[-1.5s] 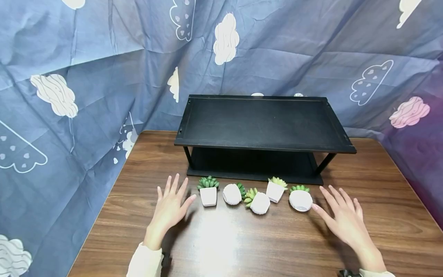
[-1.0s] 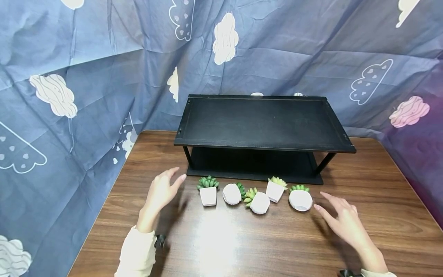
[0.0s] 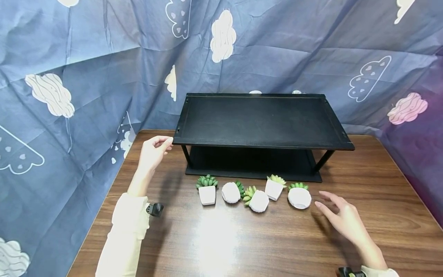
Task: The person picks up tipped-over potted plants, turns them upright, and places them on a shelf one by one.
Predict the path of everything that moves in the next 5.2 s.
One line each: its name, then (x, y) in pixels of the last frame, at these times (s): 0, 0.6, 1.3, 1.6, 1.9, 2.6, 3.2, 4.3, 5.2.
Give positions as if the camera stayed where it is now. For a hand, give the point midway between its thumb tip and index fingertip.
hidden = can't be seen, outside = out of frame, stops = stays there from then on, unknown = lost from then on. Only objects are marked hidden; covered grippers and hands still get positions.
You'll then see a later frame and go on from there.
right hand: (325, 197) (321, 189) (313, 193) (311, 193) (311, 194) (310, 193) (312, 191) (314, 194) (311, 192)

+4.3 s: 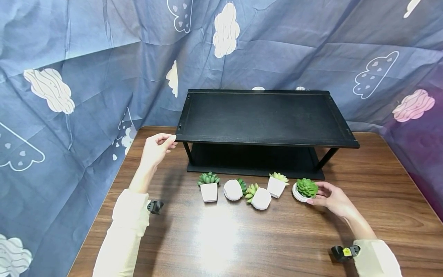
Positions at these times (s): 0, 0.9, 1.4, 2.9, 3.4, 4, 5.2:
green succulent in round white pot: (305, 190) (305, 190) (304, 189) (310, 173) (302, 158) (284, 142) (248, 128)
right hand: (317, 192) (314, 191) (313, 191) (319, 174) (312, 161) (293, 145) (259, 131)

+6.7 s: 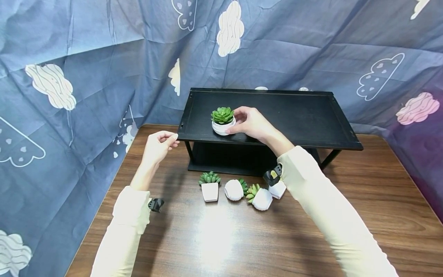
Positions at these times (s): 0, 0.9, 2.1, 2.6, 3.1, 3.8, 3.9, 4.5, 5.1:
green succulent in round white pot: (224, 121) (210, 120) (199, 119) stops
right hand: (237, 124) (222, 124) (213, 121) (218, 116) (232, 119) (261, 126) (266, 127) (284, 140) (294, 160)

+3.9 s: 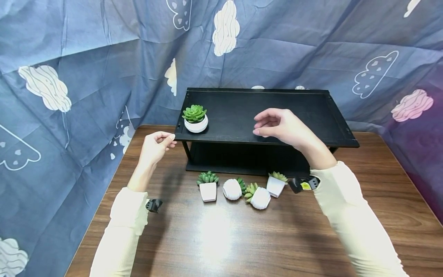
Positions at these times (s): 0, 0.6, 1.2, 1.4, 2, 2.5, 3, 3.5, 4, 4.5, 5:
right hand: (262, 126) (281, 138) (291, 158) (293, 164) (295, 180) (293, 186) (293, 183) (290, 184) (291, 184) (297, 184) (301, 184)

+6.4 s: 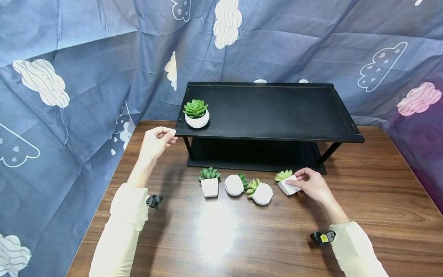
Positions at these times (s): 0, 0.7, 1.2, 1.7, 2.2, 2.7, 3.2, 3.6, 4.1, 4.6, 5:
right hand: (298, 179) (296, 180) (297, 181) (296, 180) (295, 178) (298, 180) (302, 182) (304, 183) stops

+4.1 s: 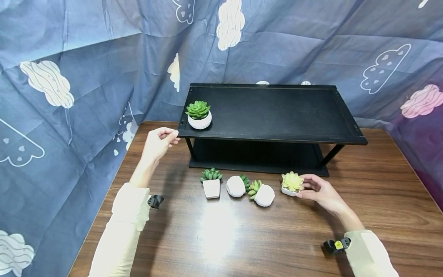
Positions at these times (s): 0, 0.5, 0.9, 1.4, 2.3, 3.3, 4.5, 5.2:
pale yellow-green succulent in square white pot: (292, 183) (293, 184) (292, 184) (293, 184) (292, 184) (295, 178) (292, 161) (281, 146)
right hand: (305, 186) (306, 188) (306, 188) (305, 187) (305, 188) (310, 181) (308, 164) (297, 148)

